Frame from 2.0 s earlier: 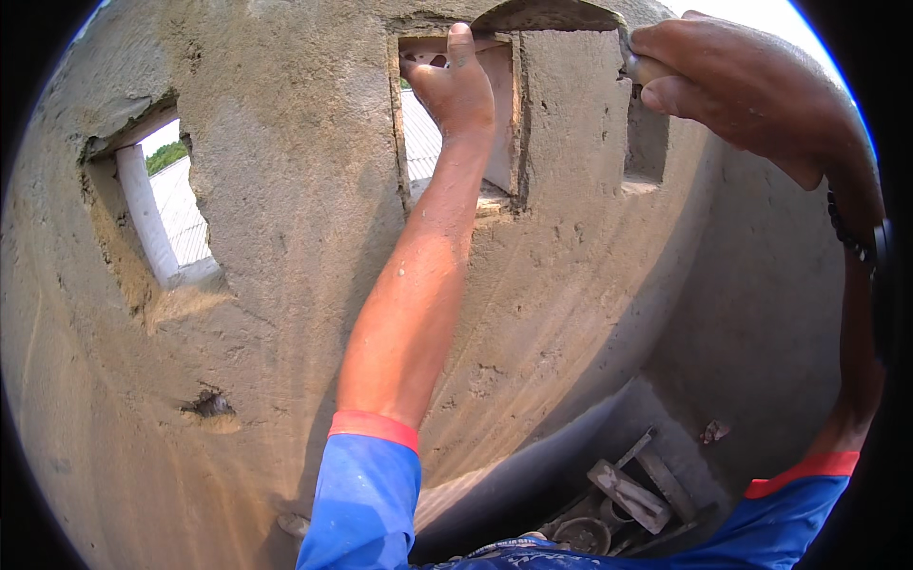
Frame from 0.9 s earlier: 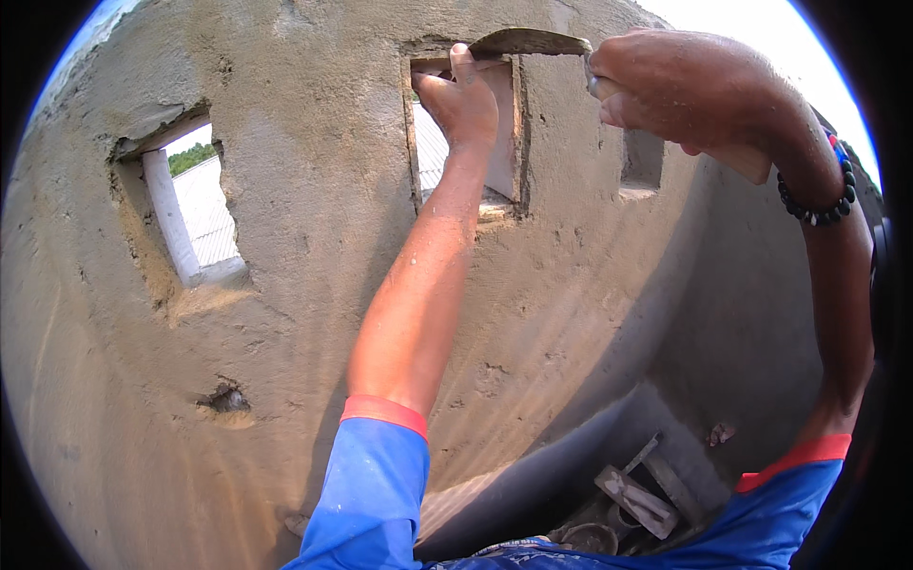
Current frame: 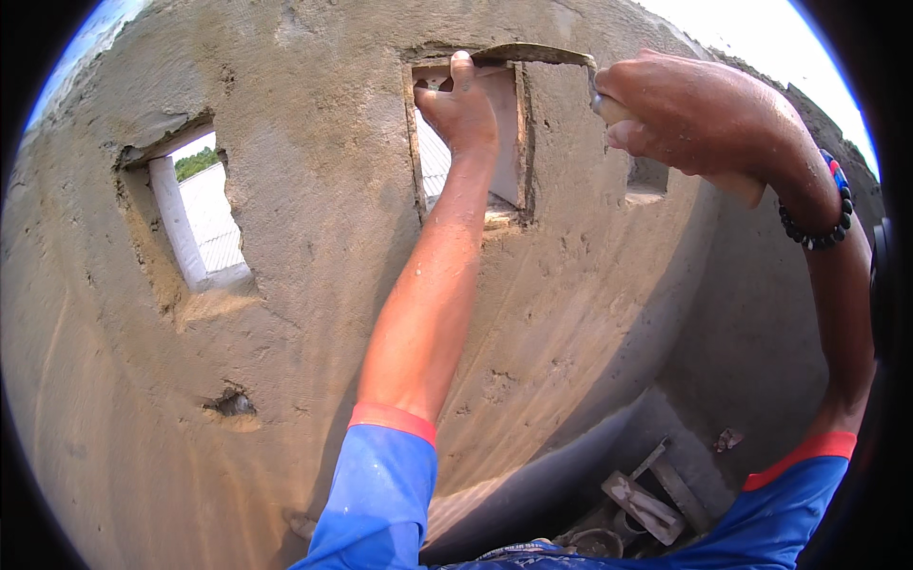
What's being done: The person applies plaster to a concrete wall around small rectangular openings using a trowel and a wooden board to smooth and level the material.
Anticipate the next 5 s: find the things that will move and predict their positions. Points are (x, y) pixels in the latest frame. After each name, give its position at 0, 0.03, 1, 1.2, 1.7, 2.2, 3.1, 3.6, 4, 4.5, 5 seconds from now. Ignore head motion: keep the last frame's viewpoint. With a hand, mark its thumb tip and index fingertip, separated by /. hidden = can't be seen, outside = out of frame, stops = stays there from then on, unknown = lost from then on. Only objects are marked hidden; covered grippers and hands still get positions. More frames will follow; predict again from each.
steel trowel with wooden handle: (559, 56) (559, 55) (537, 60) (546, 66) (530, 41) (583, 75) (592, 136) (580, 117) (576, 104) (594, 77) (588, 75)
left hand: (459, 53)/(429, 59) (459, 53)/(429, 59) (441, 44)/(430, 60) (446, 38)/(428, 55) (415, 57)/(431, 60) (409, 80)/(421, 74) (403, 76)/(410, 58) (393, 82)/(407, 60) (397, 83)/(409, 62) (399, 83)/(412, 63) (404, 83)/(417, 67)
right hand: (624, 129)/(627, 97) (623, 131)/(623, 96) (590, 77)/(615, 92) (598, 74)/(620, 87) (592, 60)/(615, 78) (629, 104)/(646, 130) (636, 184)/(655, 205) (625, 165)/(644, 192) (620, 153)/(640, 183) (608, 125)/(617, 150) (557, 80)/(562, 84)

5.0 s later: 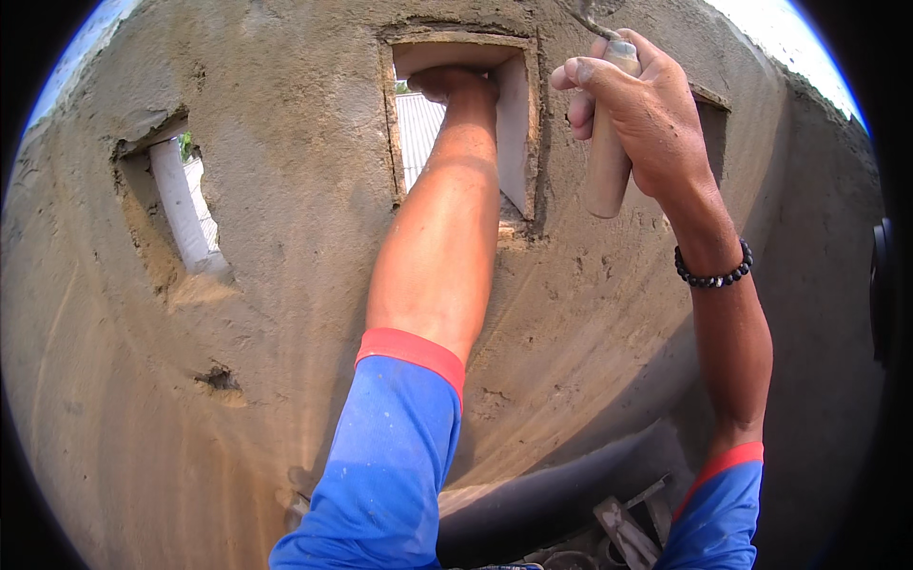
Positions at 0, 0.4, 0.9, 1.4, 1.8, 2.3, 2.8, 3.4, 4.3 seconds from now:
steel trowel with wooden handle: (616, 60) (578, 38) (567, 32) (564, 32) (590, 34) (662, 63) (689, 139) (665, 114) (667, 69)
left hand: (419, 65)/(438, 49) (441, 56)/(458, 46) (467, 22)/(441, 47) (472, 26)/(441, 39) (470, 28)/(453, 43) (441, 85)/(449, 87) (444, 69)/(451, 56) (451, 67)/(440, 66) (507, 36)/(437, 18)
right hand: (574, 64)/(583, 71) (539, 36)/(544, 36) (538, 38)/(537, 35) (539, 32)/(543, 33) (562, 36)/(565, 41) (702, 168)/(711, 183) (719, 249)/(723, 262) (712, 244)/(722, 218) (716, 178)/(725, 130)

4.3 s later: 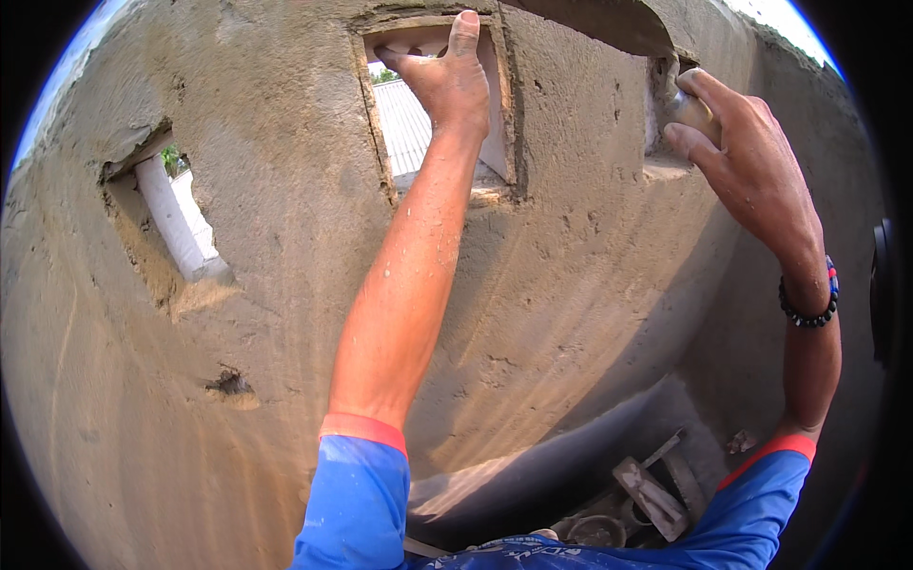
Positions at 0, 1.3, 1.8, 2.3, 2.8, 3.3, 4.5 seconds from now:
steel trowel with wooden handle: (628, 28) (627, 46) (631, 46) (630, 63) (623, 75) (634, 85) (617, 101)
small flat wooden board: (425, 34) (421, 34) (417, 35) (415, 35) (413, 36) (415, 37) (407, 68)
left hand: (472, 15)/(404, 5) (474, 13)/(410, 10) (480, 17)/(400, 5) (476, 32)/(386, 43) (467, 33)/(389, 41) (461, 32)/(438, 32) (448, 90)/(401, 82)
right hand: (687, 125)/(691, 80) (660, 138)/(665, 106) (674, 146)/(685, 127) (678, 174)/(689, 148) (674, 183)/(686, 153) (674, 198)/(683, 174) (654, 214)/(666, 187)

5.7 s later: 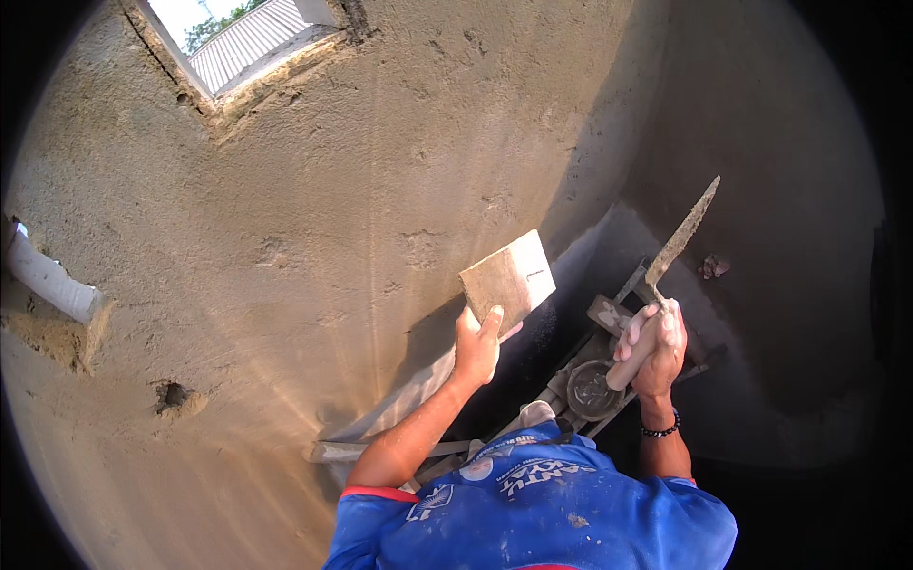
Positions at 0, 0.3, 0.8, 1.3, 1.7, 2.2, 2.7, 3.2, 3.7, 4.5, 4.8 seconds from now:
steel trowel with wooden handle: (673, 248) (594, 295) (601, 289) (590, 288) (587, 294) (523, 329) (525, 310) (536, 308) (534, 320) (577, 372) (585, 374)
small flat wooden board: (508, 281) (526, 306) (513, 316) (518, 329) (511, 332) (507, 343) (497, 342) (502, 352) (496, 373) (474, 425) (470, 403)
left hand: (499, 310)/(495, 291) (516, 321)/(511, 311) (502, 331)/(499, 319) (506, 341)/(502, 329) (502, 344)/(498, 331) (508, 349)/(507, 337) (497, 356)/(495, 343) (492, 373)/(491, 360) (479, 394)/(480, 381) (472, 439)/(467, 428) (479, 436)/(472, 426)
right hand: (657, 314)/(637, 314) (602, 334)/(591, 346) (609, 322)/(598, 333) (587, 331)/(575, 340) (577, 330)/(567, 340) (535, 339)/(532, 353) (533, 337)/(528, 350) (544, 326)/(539, 340) (548, 353)/(555, 357) (580, 398)/(586, 401) (586, 402)/(591, 404)

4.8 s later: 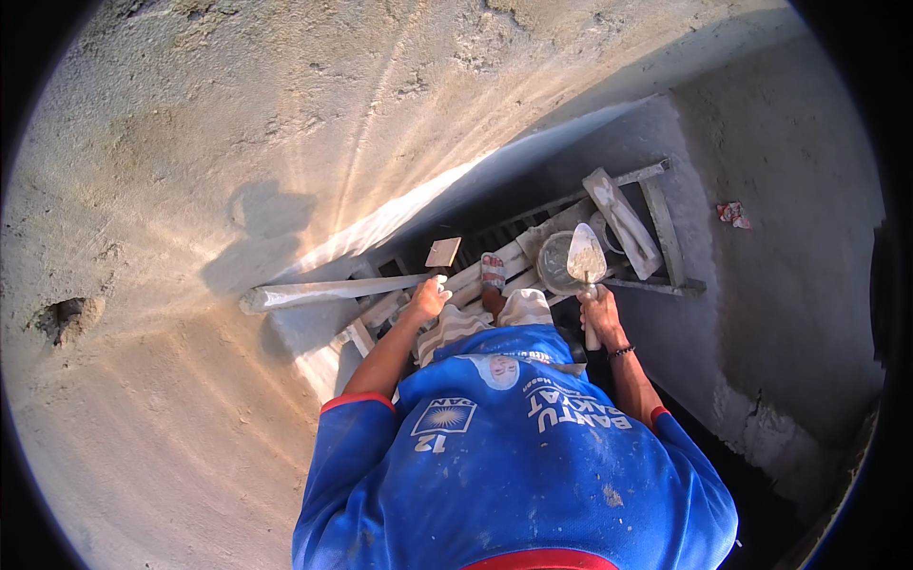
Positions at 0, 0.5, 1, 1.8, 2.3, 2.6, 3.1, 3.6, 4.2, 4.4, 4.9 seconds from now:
steel trowel with wooden handle: (586, 262) (555, 239) (544, 223) (565, 219) (577, 189) (623, 131) outside hidden hidden hidden hidden
left hand: (448, 293)/(441, 279) (437, 278)/(439, 255) unknown
right hand: (580, 294)/(583, 297) (553, 258)/(556, 257) (541, 248)/(546, 249) (553, 251)/(556, 246) (568, 245)/(569, 227) (606, 220)/(604, 180) (756, 172)/(791, 105) unknown

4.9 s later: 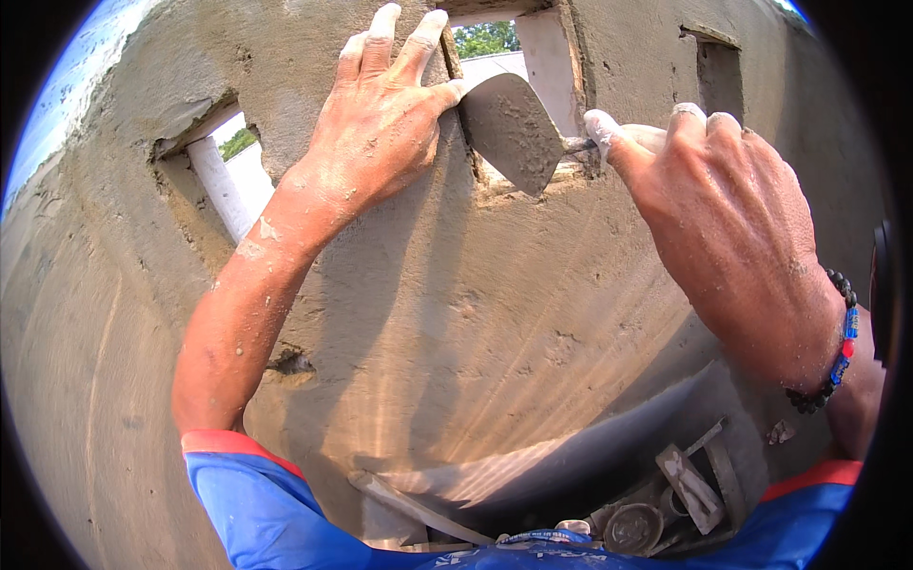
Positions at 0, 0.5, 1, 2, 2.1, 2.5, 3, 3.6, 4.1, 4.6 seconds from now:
steel trowel with wooden handle: (522, 137) (544, 123) (523, 129) (532, 119) (534, 118) (595, 142) (616, 169) (592, 151) (621, 194) (614, 204)
small flat wooden board: (455, 77) (460, 75) (458, 115) (452, 118) (453, 121) (455, 123) (453, 118) (461, 123) (458, 131) (458, 130)
left hand: (420, 112)/(462, 74) (434, 104)/(477, 63) (441, 79)/(448, 75) (457, 71)/(450, 69) (458, 73)/(451, 70) (462, 86)/(449, 86) (449, 90)/(440, 84) (457, 86)/(453, 82) (454, 108)/(451, 103) (458, 106)/(453, 103)
right hand: (681, 176)/(658, 148) (697, 136)/(646, 116) (670, 161)/(645, 139) (660, 112)/(621, 106) (660, 111)/(618, 104) (719, 169)/(682, 142) (728, 202)/(703, 179) (709, 200)/(686, 168) (719, 252)/(699, 208) (708, 265)/(699, 231)

